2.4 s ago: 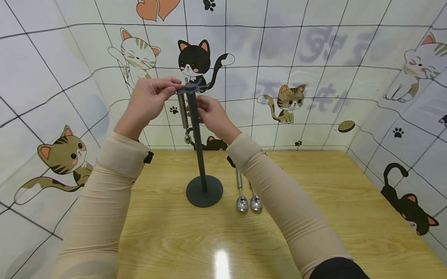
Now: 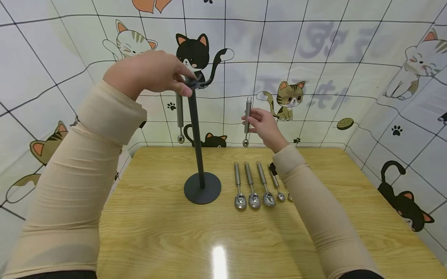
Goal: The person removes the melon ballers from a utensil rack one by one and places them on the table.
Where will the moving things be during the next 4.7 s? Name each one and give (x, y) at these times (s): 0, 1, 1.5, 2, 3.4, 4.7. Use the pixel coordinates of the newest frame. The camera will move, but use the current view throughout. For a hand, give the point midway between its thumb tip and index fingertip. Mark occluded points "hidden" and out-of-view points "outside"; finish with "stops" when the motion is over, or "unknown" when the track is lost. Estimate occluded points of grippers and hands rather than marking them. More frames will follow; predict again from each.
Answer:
small steel melon baller: (247, 123) (256, 130) (263, 136) (271, 139) (295, 154) (301, 163)
left hand: (196, 86) (194, 91) (191, 92) (191, 92) (184, 78) (187, 92)
right hand: (248, 114) (258, 122) (265, 128) (273, 131) (295, 143) (299, 152)

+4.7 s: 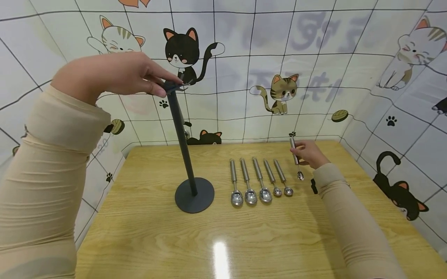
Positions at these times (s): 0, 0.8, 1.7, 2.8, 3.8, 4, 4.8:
dark gray utensil rack: (184, 146) (177, 151) (173, 152) (174, 151) (172, 152) (171, 153) (166, 153)
small steel melon baller: (296, 158) (297, 159) (297, 164) (296, 174) stops
left hand: (175, 89) (165, 93) (158, 75) (168, 85) (164, 94) (164, 94) (157, 94)
right hand: (293, 147) (295, 149) (295, 154) (293, 164) (293, 168) stops

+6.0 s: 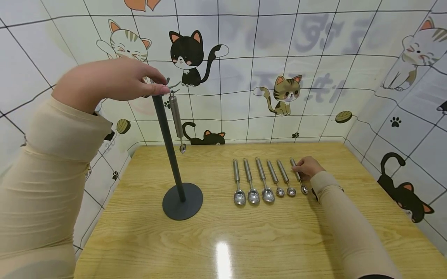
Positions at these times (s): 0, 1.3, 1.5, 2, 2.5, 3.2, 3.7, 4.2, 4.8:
small steel melon baller: (178, 123) (176, 128) (172, 131) (167, 133) (170, 129) stops
left hand: (167, 86) (173, 97) (170, 97) (167, 93) (160, 90) stops
right hand: (297, 169) (297, 169) (297, 169) (298, 169) (297, 169) (288, 145) (242, 124) (200, 114) (169, 119)

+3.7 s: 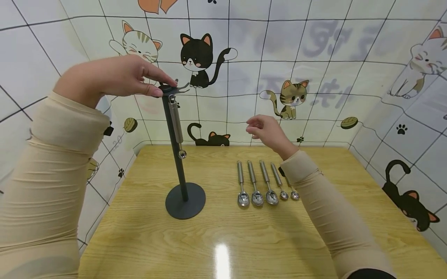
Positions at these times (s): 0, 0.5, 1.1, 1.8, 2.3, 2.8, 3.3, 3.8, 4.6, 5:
small steel melon baller: (177, 129) (177, 129) (179, 129) (180, 130) (182, 129) (198, 128) (232, 121) (263, 124) (292, 136) (305, 146)
right hand: (249, 126) (210, 115) (180, 119) (178, 121) (181, 121) (197, 119) (233, 111) (265, 114) (296, 125) (308, 133)

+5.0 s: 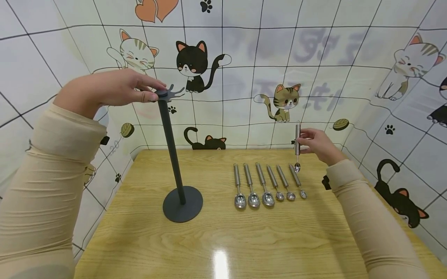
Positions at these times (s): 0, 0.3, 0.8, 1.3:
small steel melon baller: (298, 147) (306, 154) (312, 167) (312, 176)
right hand: (300, 134) (308, 142) (314, 155) (313, 164)

